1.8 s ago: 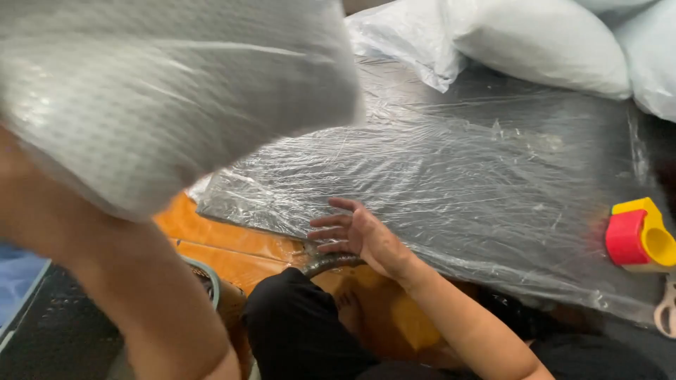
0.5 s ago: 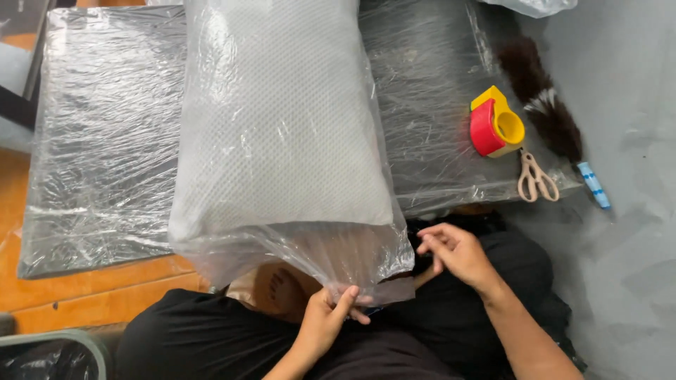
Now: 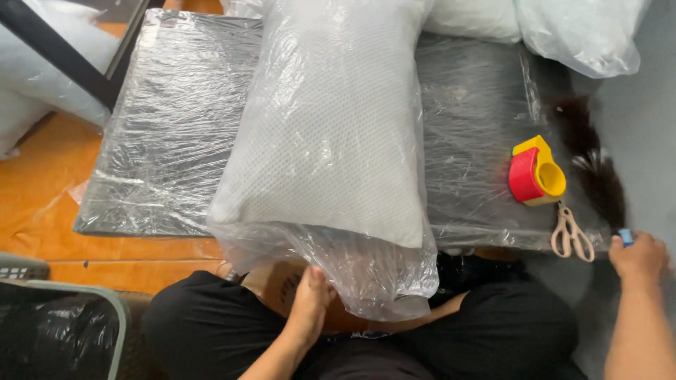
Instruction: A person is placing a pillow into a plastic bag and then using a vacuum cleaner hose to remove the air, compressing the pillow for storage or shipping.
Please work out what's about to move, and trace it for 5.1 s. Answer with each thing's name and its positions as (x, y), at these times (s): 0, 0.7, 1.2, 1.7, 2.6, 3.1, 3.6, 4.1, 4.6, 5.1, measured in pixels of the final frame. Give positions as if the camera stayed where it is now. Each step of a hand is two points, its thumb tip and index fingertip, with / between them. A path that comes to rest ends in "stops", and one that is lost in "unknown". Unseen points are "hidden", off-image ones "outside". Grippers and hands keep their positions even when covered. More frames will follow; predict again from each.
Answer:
white pillow in clear plastic bag: (330, 116) (331, 114) (329, 118) (313, 136) (317, 110) (303, 124) (293, 116) (295, 123) (305, 107) (317, 98)
feather duster with blue handle: (595, 169) (494, 78) (352, 96) (380, 83) (321, 178) (312, 106) (227, 177) (295, 104) (486, 96) (473, 110)
left hand: (325, 276)/(337, 263) (285, 270)/(290, 267) (274, 273)/(272, 265) (160, 238)/(156, 238) (308, 169)/(283, 141) (321, 173)/(277, 136) (313, 173)/(280, 135) (319, 172)/(272, 138) (391, 188)/(375, 154) (360, 162)/(361, 139)
right hand: (617, 236)/(636, 235) (542, 175)/(555, 150) (447, 150)/(434, 126) (462, 151)/(457, 125) (417, 228)/(410, 204) (433, 135)/(427, 105) (346, 119)/(330, 94) (410, 114)/(402, 92) (478, 167)/(466, 172) (468, 176)/(457, 181)

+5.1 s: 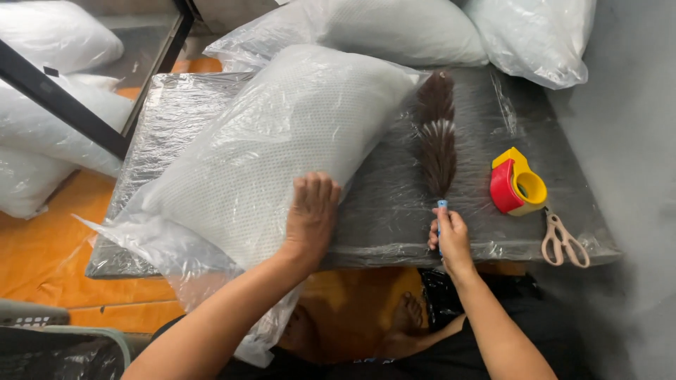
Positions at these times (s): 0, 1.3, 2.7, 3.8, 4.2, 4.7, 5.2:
white pillow in clear plastic bag: (280, 148) (265, 184) (247, 194) (239, 191) (241, 197) (222, 189) (222, 189)
feather duster with blue handle: (437, 142) (414, 121) (191, 117) (308, 82) (285, 161) (294, 212) (300, 222)
left hand: (329, 204)/(328, 182) (183, 192)/(190, 195) (211, 224)/(171, 194) (204, 225)/(170, 198) (202, 224)/(167, 198) (149, 195)/(164, 185) (158, 201)/(157, 198)
right hand: (445, 206)/(436, 211) (437, 209)/(430, 209) (289, 121)/(276, 94) (370, 163)/(368, 143) (385, 210)/(375, 187) (403, 255)/(389, 230) (408, 270)/(392, 247)

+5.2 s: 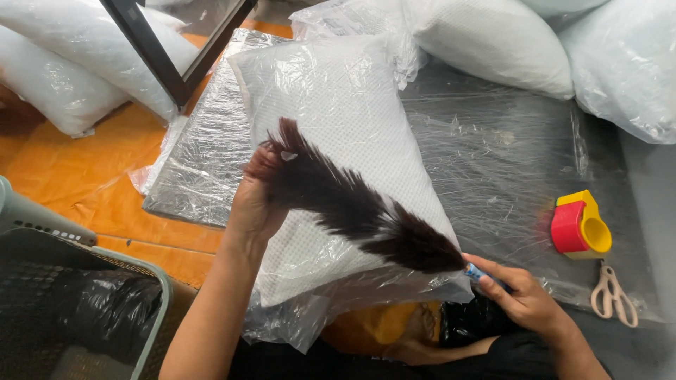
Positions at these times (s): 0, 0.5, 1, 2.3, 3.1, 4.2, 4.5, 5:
white pillow in clear plastic bag: (341, 160) (341, 160) (341, 160) (336, 159) (343, 161) (378, 189) (387, 194) (414, 204)
feather duster with blue handle: (375, 211) (340, 197) (345, 194) (300, 98) (414, 80) (500, 150) (533, 119) (545, 41)
left hand: (279, 157)/(279, 154) (331, 153)/(345, 144) (250, 116)/(268, 120) (205, 153)/(249, 143) (289, 146)/(278, 154) (324, 183)/(292, 175) (323, 181)/(303, 180) (289, 165)/(318, 182)
right hand: (482, 283)/(466, 257) (456, 281)/(436, 256) (459, 268)/(445, 242) (394, 107)/(386, 84) (440, 171)/(436, 184) (466, 232)/(451, 235) (472, 219)/(463, 233) (507, 159)/(491, 140)

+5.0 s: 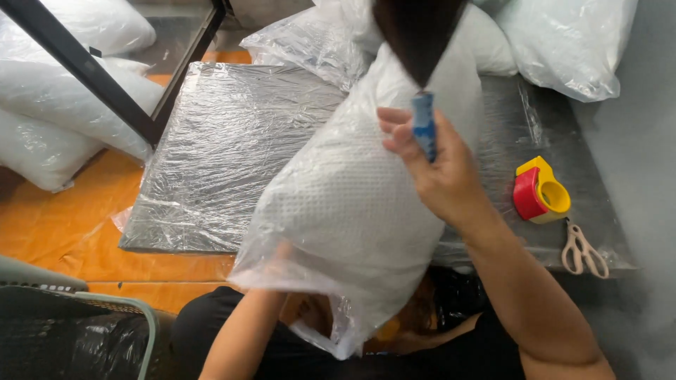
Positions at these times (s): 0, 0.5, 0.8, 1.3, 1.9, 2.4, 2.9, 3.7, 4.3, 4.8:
white pillow in clear plastic bag: (364, 195) (365, 175) (351, 185) (344, 186) (344, 172) (338, 167) (339, 170) (340, 173) (345, 172) (338, 169)
feather duster with blue handle: (417, 26) (293, 207) (419, 74) (397, 132) (337, 223) (260, 282) (286, 191) (403, 138) (484, 62) (467, 117)
left hand: (244, 178)/(280, 191) (218, 186)/(251, 186) (246, 223)/(236, 200) (220, 188)/(218, 179) (281, 222)/(258, 187) (221, 248)/(229, 248) (182, 251)/(191, 246) (184, 250)/(191, 249) (185, 251)/(182, 249) (217, 284)/(220, 240)
right hand: (409, 136)/(402, 122) (419, 210)/(405, 185) (483, 152)/(485, 127) (463, 222)/(464, 210) (445, 282)/(443, 254) (360, 330)/(348, 286) (360, 323)/(350, 282) (481, 222)/(477, 192) (503, 141)/(504, 148) (408, 201)/(408, 205)

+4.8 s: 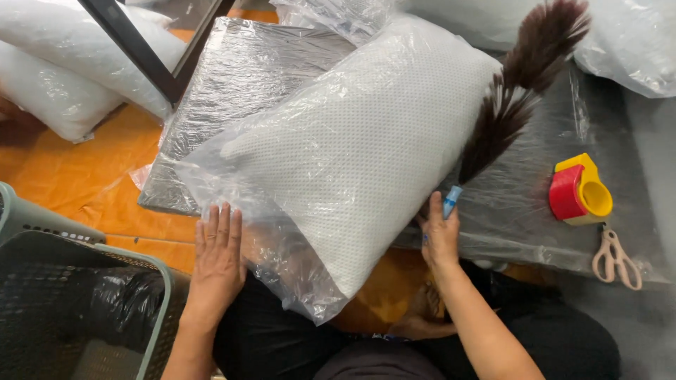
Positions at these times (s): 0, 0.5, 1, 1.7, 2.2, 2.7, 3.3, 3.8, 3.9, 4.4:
white pillow in clear plastic bag: (364, 148) (372, 151) (438, 166) (330, 125) (343, 116) (344, 122) (351, 129) (344, 128) (342, 131) (361, 128)
feather duster with blue handle: (512, 100) (527, 105) (644, 79) (414, 55) (270, 120) (258, 256) (564, 86) (658, 125) (635, 154) (637, 169)
left hand: (235, 253)/(241, 209) (272, 212)/(295, 177) (330, 246)/(339, 210) (227, 217)/(245, 221) (217, 220)/(240, 208) (197, 224)/(230, 210) (237, 227)/(247, 217) (265, 230)/(277, 225) (277, 232)/(286, 223) (347, 223)/(346, 214)
right hand: (436, 187)/(435, 191) (433, 183)/(440, 196) (515, 190)/(526, 202) (463, 146)/(472, 126) (362, 245)/(349, 211) (380, 288)/(362, 259) (561, 188)/(574, 162) outside outside outside

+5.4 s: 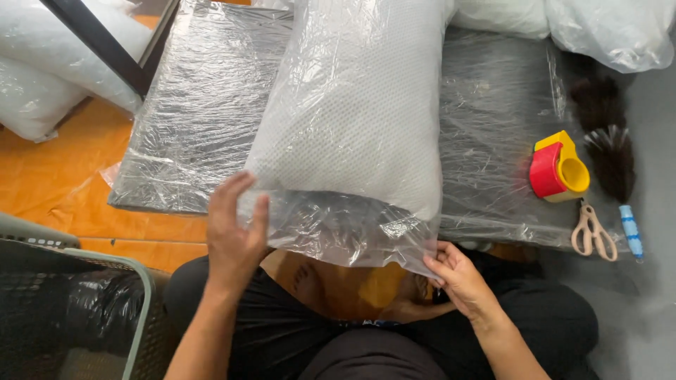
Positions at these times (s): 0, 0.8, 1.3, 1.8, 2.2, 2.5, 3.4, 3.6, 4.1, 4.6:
white pillow in clear plastic bag: (357, 100) (354, 87) (357, 89) (349, 114) (350, 104) (345, 81) (348, 83) (350, 98) (353, 120) (357, 81)
left hand: (270, 203)/(270, 187) (288, 132)/(273, 148) (287, 153)/(267, 155) (249, 199)/(246, 181) (227, 166)/(229, 181) (230, 133)/(240, 146) (401, 245)/(391, 206) (391, 209)/(390, 183) (300, 176)/(262, 157) (304, 119)/(268, 104)
right hand: (426, 256)/(428, 245) (418, 150)/(430, 129) (450, 158)/(458, 151) (443, 231)/(439, 218) (447, 198)/(458, 184) (403, 167)/(437, 132) (432, 206)/(420, 191) (477, 195)/(445, 188) (415, 215)/(417, 209) (429, 162)/(428, 159)

